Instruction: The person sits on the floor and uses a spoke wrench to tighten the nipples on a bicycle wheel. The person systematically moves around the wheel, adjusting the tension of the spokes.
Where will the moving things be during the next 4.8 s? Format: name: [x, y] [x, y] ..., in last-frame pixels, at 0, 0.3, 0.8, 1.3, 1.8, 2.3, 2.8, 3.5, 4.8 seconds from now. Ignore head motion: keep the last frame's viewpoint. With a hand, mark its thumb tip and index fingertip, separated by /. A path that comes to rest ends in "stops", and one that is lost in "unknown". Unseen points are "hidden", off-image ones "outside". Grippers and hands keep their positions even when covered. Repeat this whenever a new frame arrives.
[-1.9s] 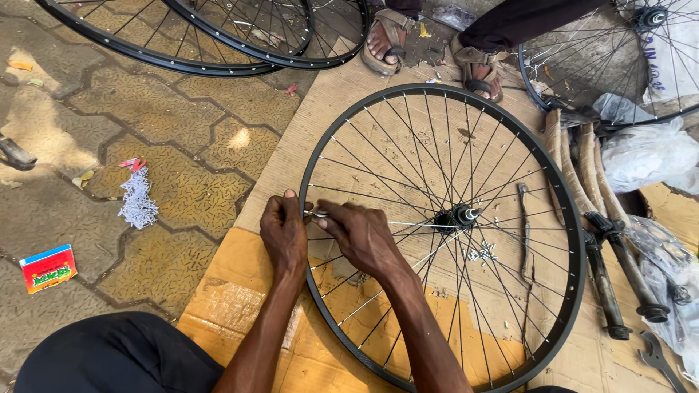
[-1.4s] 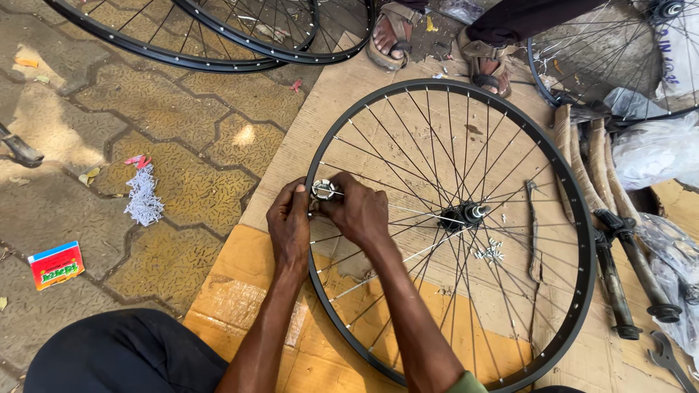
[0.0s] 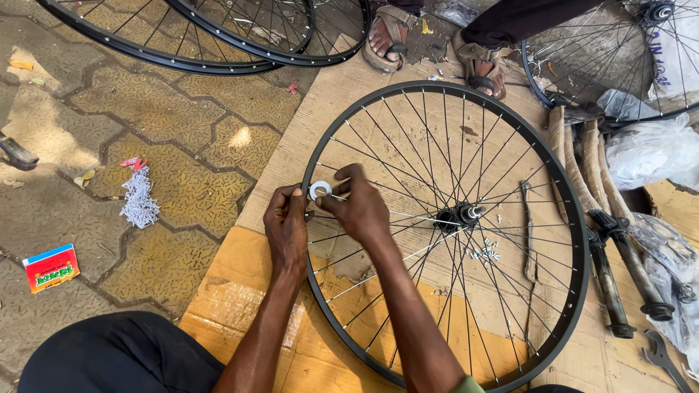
left hand: [298, 191]/[308, 197] [297, 190]/[307, 196] [298, 191]/[308, 197] [298, 192]/[308, 195] [299, 192]/[310, 194] [298, 192]/[308, 196] [300, 192]/[310, 193] [303, 187]/[311, 177] [299, 188]/[309, 183]
right hand: [320, 202]/[339, 184] [308, 202]/[317, 184] [315, 200]/[331, 190] [315, 203]/[341, 188] [318, 203]/[341, 190] [317, 207]/[327, 203] [310, 212]/[330, 196] [318, 191]/[327, 182] [316, 205]/[325, 194]

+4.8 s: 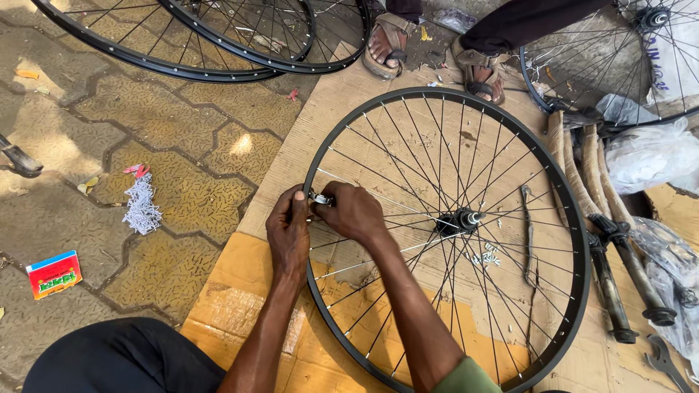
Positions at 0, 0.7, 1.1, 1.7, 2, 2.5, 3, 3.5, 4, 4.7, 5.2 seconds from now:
round silver spoke wrench: [323, 200] [323, 196] [322, 197] [320, 196] [322, 198] [322, 196] [321, 193] [318, 194] [319, 196] [321, 195] [323, 215]
left hand: [300, 192]/[310, 187] [299, 194]/[309, 189] [299, 193]/[310, 189] [299, 191]/[308, 188] [300, 191]/[312, 193] [301, 193]/[308, 201] [301, 192]/[308, 202] [302, 192]/[309, 202] [302, 191]/[310, 203] [300, 192]/[308, 203] [301, 191]/[311, 190]
right hand: [316, 210]/[326, 199] [320, 209]/[322, 196] [320, 208]/[325, 195] [313, 214]/[328, 192] [324, 211]/[331, 201] [313, 215]/[325, 198] [318, 204]/[325, 196] [318, 197]/[327, 198] [320, 200]/[329, 200] [317, 206]/[328, 198] [317, 228]/[318, 198]

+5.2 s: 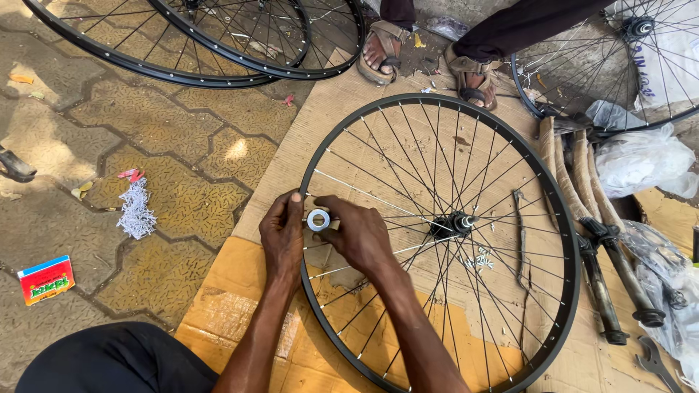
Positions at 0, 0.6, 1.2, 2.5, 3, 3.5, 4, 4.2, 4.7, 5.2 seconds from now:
round silver spoke wrench: [318, 219] [321, 193] [323, 191] [316, 192] [319, 190] [330, 193] [320, 192] [321, 193] [319, 192] [328, 192]
left hand: [296, 196]/[306, 195] [301, 199]/[308, 189] [266, 200]/[301, 190] [298, 200]/[308, 190] stops
right hand: [312, 232]/[313, 203] [328, 202]/[338, 196] [312, 205]/[329, 186] [312, 197]/[322, 191] [309, 207]/[322, 189] [323, 201]/[332, 188] [313, 201]/[324, 201] [319, 203]/[325, 195] [306, 193]/[318, 193] [317, 201]/[324, 183]

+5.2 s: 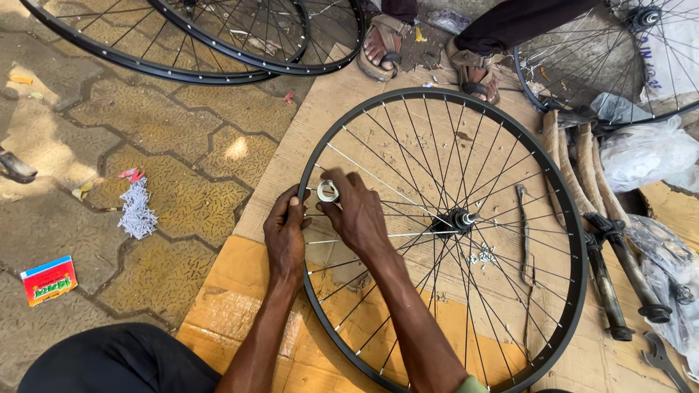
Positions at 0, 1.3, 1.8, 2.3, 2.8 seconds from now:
left hand: [294, 201]/[304, 189] [291, 190]/[304, 205] [297, 197]/[305, 187] stops
right hand: [317, 200]/[324, 181] [321, 207]/[328, 201] [329, 203]/[334, 198] [318, 206]/[326, 198] [313, 204]/[323, 186]

